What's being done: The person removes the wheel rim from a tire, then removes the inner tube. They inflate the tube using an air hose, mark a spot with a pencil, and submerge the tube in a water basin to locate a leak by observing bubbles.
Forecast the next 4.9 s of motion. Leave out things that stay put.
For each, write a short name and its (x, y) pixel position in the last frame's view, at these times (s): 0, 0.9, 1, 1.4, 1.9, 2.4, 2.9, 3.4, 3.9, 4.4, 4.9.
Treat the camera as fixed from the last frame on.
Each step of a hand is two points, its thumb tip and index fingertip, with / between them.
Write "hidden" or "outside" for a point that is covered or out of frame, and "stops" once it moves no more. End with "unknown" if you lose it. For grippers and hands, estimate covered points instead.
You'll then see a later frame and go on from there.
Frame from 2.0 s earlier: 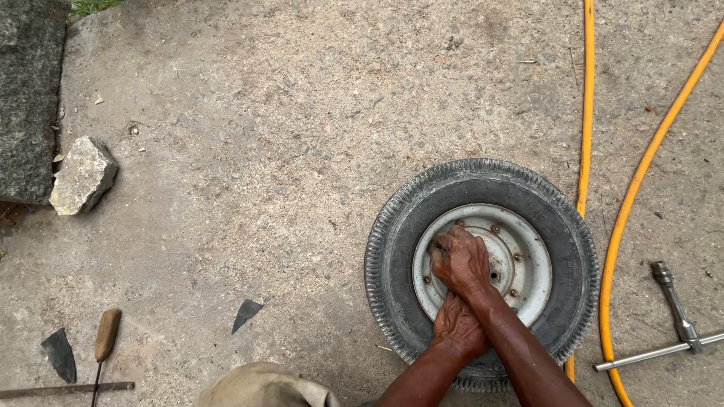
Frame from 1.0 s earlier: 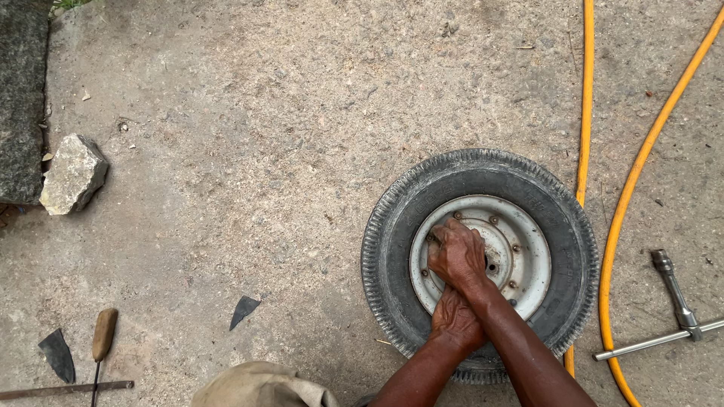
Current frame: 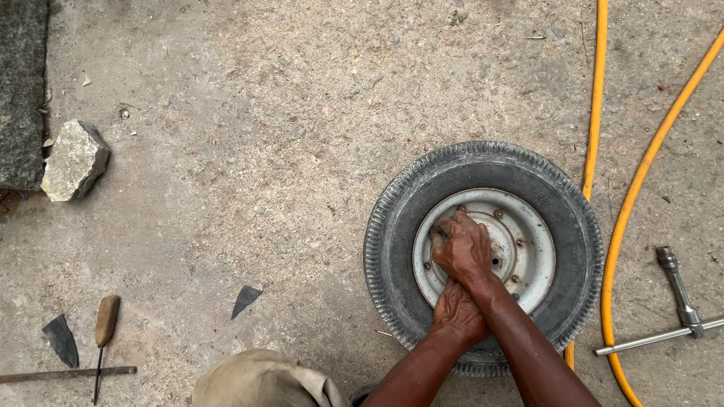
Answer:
left hand: (515, 295)/(499, 258) (520, 297)/(498, 255) (525, 293)/(507, 249) (499, 288)/(496, 267) (521, 303)/(505, 255) (525, 299)/(507, 250) (525, 296)/(508, 251) (530, 296)/(511, 246) (530, 294)/(512, 241) (523, 299)/(505, 256) (521, 305)/(504, 254)
right hand: (438, 238)/(440, 223) (442, 238)/(440, 222) (445, 239)/(445, 217) (466, 232)/(466, 225) (460, 210)/(468, 209) (458, 215)/(466, 211) (467, 214)/(466, 206) (467, 215)/(469, 204) (467, 210)/(473, 208) (462, 218)/(470, 217) (468, 223)/(475, 211)

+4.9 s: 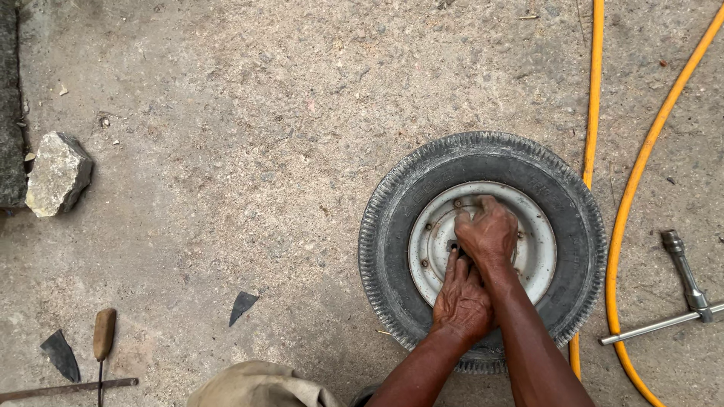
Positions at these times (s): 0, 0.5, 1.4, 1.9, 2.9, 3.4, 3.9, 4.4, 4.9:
left hand: (524, 297)/(505, 246) (532, 289)/(510, 234) (522, 290)/(506, 254) (516, 296)/(502, 259) (422, 247)/(435, 190) (449, 254)/(455, 196) (514, 245)/(506, 221) (508, 271)/(499, 265) (500, 273)/(489, 276)
right hand: (467, 214)/(473, 201) (467, 206)/(470, 193) (461, 211)/(467, 206) (462, 200)/(464, 194) unknown

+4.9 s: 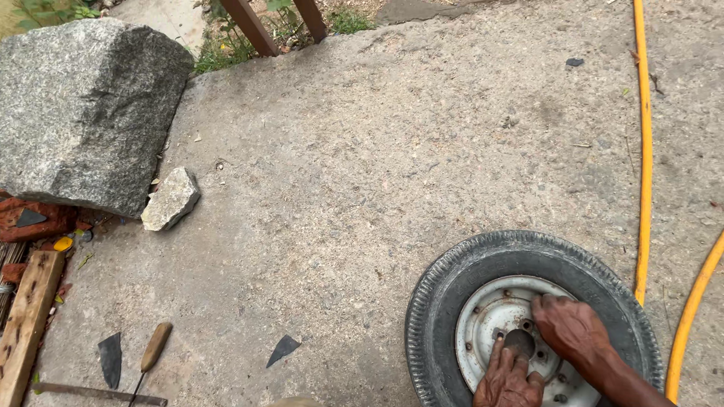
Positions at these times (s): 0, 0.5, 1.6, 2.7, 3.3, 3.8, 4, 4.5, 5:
left hand: (538, 379)/(525, 379) (528, 385)/(518, 382) (515, 367)/(503, 368) (510, 390)/(508, 382) (502, 394)/(501, 388) (503, 393)/(502, 387) stops
right hand: (544, 305)/(538, 295) (535, 309)/(529, 300) (498, 301)/(508, 309) (524, 314)/(520, 301) (521, 315)/(515, 303) (520, 313)/(518, 301) (520, 314)/(518, 306) (525, 314)/(516, 302) (537, 315)/(524, 300)

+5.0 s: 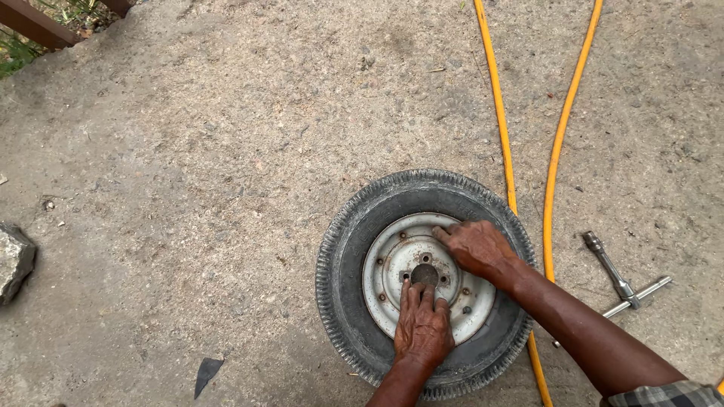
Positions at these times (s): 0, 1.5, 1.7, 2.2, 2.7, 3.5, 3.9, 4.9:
left hand: (439, 315)/(441, 308) (439, 313)/(441, 308) (439, 315)/(441, 307) (440, 317)/(444, 308) (439, 313)/(440, 308) (421, 262)/(423, 268) (418, 289)/(416, 271) (467, 375)/(430, 305)
right hand: (447, 239)/(435, 230) (440, 239)/(438, 234) (435, 237)/(433, 235) (452, 252)/(442, 246) (468, 273)/(457, 261) (470, 266)/(465, 260) (493, 252)/(502, 257) (576, 289)/(588, 283)

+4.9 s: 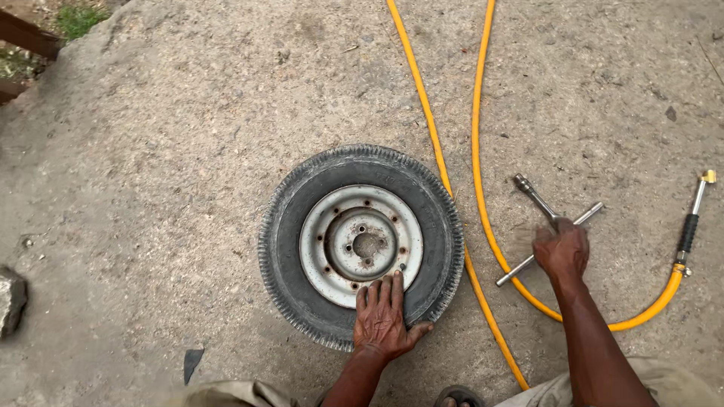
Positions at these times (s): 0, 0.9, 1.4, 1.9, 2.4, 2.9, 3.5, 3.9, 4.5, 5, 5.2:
small black rubber tire: (361, 248) (209, 227) (118, 218) (61, 213) (68, 275) (348, 267) (355, 260) (351, 260) (354, 258) stops
rusty rim half with hub plate: (362, 243) (362, 243) (385, 234) (376, 139) (341, 111) stops
silver ring-shaped rim half: (361, 246) hidden hidden hidden (34, 278) (351, 265) (354, 257) (349, 258) (356, 255) (359, 249) (360, 249)
left hand: (435, 326)/(395, 270) (294, 268)/(197, 195) (219, 225)/(93, 181) (226, 215)/(100, 173) (346, 263)/(264, 205) (353, 223)/(341, 213) (425, 231)/(388, 218) (417, 253)/(393, 230) (383, 318)/(366, 282) (397, 311)/(383, 276) (403, 311)/(390, 276)
right hand: (529, 230)/(543, 223) (371, 226)/(356, 202) (381, 276)/(366, 236) (368, 179)/(348, 154) (387, 148)/(389, 123) (487, 270)/(488, 274) (446, 275)/(471, 271) (432, 277)/(448, 271) (438, 273)/(470, 254) (403, 281)/(408, 268) (405, 276)/(411, 267)

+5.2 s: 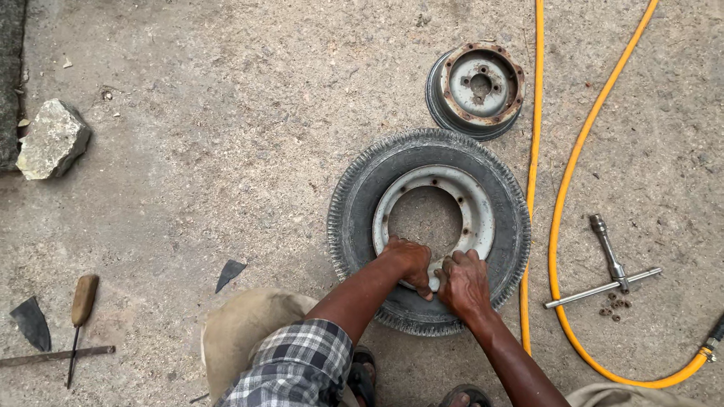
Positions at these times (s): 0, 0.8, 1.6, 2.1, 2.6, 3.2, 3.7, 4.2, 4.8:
small black rubber tire: (429, 232) (420, 242) (422, 231) (413, 230) (391, 223) (390, 222) (389, 219) (406, 240) (413, 239)
silver ring-shaped rim half: (433, 227) (427, 233) (425, 234) (417, 231) (393, 228) (391, 227) (390, 226) (410, 234) (418, 232)
left hand: (426, 303)/(419, 268) (419, 305)/(415, 272) (415, 298)/(408, 272) (404, 293)/(398, 272) (382, 283)/(378, 265) (380, 278)/(378, 264) (382, 270)/(380, 258) (403, 304)/(399, 269) (410, 303)/(405, 267)
right hand: (436, 272)/(443, 266) (431, 277)/(439, 269) (425, 282)/(431, 263) (412, 281)/(417, 269) (402, 271)/(403, 266) (401, 270)/(405, 267) (394, 268)/(404, 266) (417, 286)/(420, 274) (430, 279)/(426, 273)

